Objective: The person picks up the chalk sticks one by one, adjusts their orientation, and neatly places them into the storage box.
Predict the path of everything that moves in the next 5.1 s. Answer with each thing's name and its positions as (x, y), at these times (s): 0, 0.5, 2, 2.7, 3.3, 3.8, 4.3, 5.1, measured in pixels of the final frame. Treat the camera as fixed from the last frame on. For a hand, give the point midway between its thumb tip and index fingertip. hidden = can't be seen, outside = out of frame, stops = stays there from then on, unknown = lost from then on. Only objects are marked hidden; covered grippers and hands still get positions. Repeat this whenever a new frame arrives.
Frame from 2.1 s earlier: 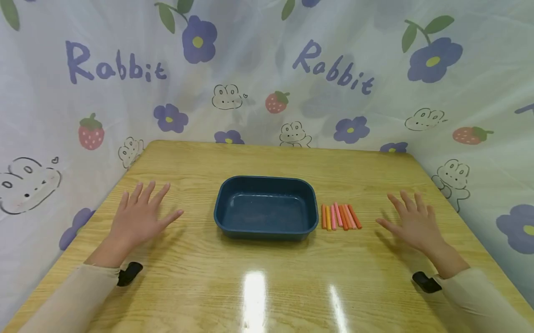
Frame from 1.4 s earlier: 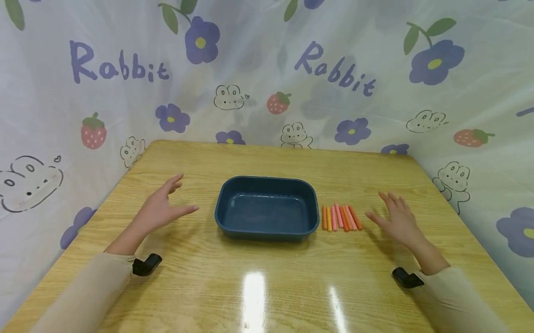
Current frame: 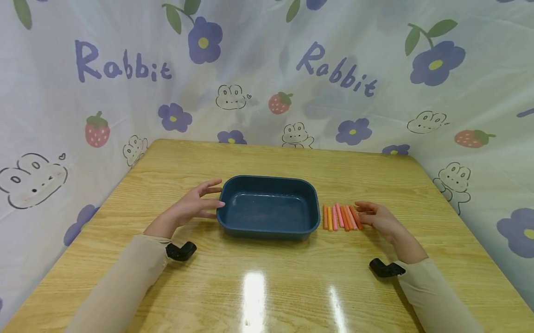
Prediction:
red-orange chalk stick: (356, 217) (356, 216) (343, 194) (320, 184) (296, 177) (279, 175) (260, 177) (243, 190)
right hand: (349, 210) (346, 213) (339, 191) (314, 180) (290, 171) (272, 170) (249, 174) (233, 191)

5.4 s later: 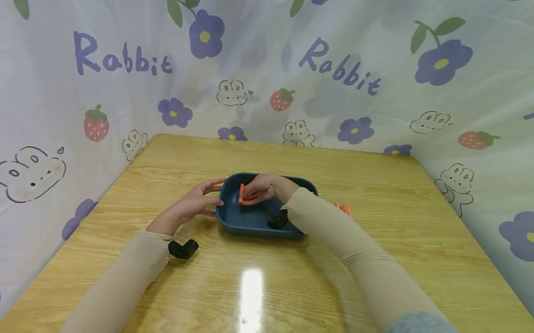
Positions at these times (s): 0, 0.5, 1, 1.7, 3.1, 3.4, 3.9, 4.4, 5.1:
right hand: (230, 195) (228, 200) (227, 193) (238, 175) (294, 173) (312, 176) (332, 191) (343, 201) (342, 211)

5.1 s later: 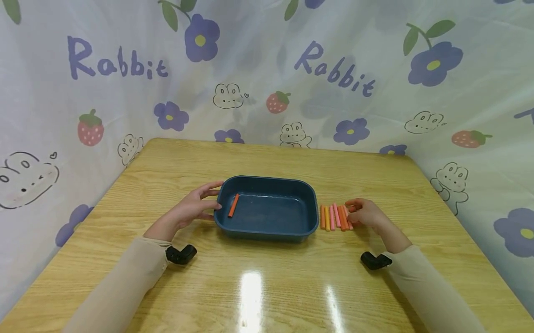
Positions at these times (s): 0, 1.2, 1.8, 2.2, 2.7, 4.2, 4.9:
salmon pink chalk stick: (349, 217) (337, 200) (326, 191) (311, 185) (291, 179) (249, 187) (241, 203)
right hand: (339, 212) (335, 194) (322, 186) (308, 178) (284, 174) (240, 186) (230, 203)

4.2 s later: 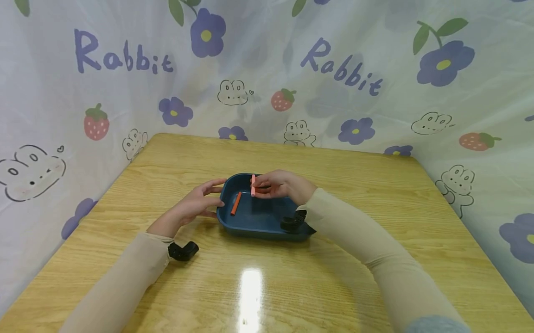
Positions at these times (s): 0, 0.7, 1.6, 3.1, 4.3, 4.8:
salmon pink chalk stick: (253, 185) (244, 201) (240, 206) stops
right hand: (243, 184) (233, 201) (233, 190) (306, 194) (341, 206) (337, 213)

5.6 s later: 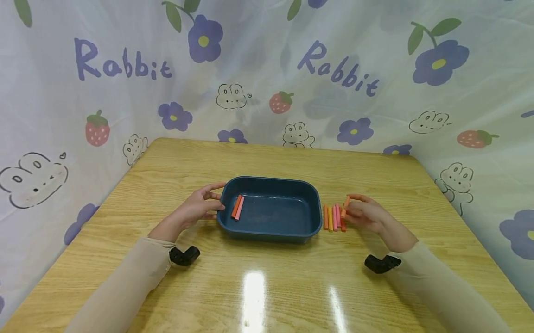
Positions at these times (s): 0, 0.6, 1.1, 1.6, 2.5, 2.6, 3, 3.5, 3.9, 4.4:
light orange chalk stick: (345, 207) (330, 199) (315, 195) (299, 187) (264, 180) (260, 182) (255, 187) (249, 197) (248, 203) (243, 206)
right hand: (341, 201) (327, 194) (311, 189) (293, 180) (256, 174) (251, 177) (245, 185) (239, 198) stops

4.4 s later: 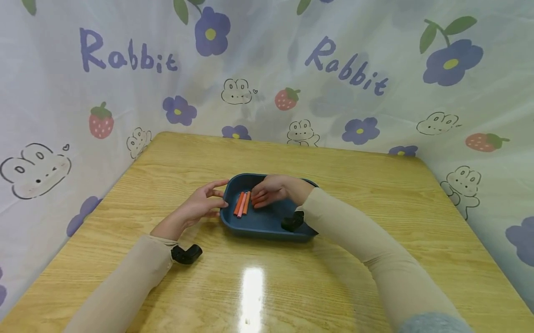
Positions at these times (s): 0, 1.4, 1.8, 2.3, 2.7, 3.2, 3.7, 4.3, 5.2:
red-orange chalk stick: (347, 222) (347, 222) (347, 222) (347, 222) (347, 222) (345, 220) (346, 216) (342, 203) (320, 187)
right hand: (242, 195) (303, 190) (323, 193) (335, 202) (339, 207) (336, 216) (339, 211) (338, 196) (317, 181)

